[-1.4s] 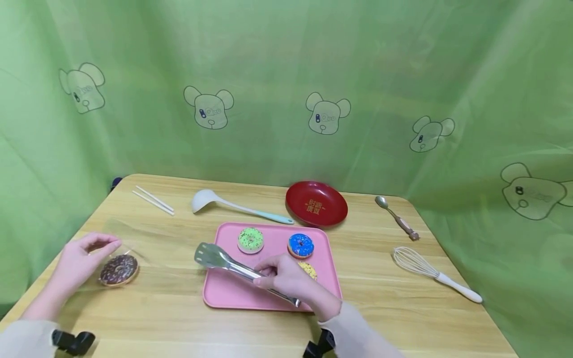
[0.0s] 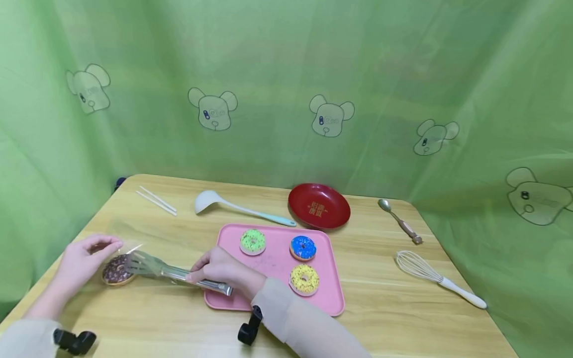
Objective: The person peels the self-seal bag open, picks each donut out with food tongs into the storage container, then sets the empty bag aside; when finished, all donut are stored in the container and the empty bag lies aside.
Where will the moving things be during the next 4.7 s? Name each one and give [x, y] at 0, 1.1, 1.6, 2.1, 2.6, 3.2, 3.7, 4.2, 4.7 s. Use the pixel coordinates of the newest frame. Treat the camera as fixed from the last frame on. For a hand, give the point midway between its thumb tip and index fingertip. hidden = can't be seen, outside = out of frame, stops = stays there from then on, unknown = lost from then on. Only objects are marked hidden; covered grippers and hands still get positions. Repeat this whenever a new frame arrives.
metal food tongs: [175, 273] [168, 278] [178, 278] [191, 272] [211, 270] [253, 274] [288, 291] [293, 296] [324, 281]
chocolate sprinkle donut: [119, 270] [111, 272] [117, 273] [135, 264] [156, 260] [195, 256] [232, 272] [238, 276] [238, 273]
clear self-seal bag: [125, 257] [130, 256] [133, 258] [137, 255] [139, 254] [136, 252] [137, 251] [140, 250] [132, 248]
right hand: [205, 275] [197, 280] [204, 279] [220, 275] [240, 274] [280, 275] [315, 294] [319, 300] [344, 289]

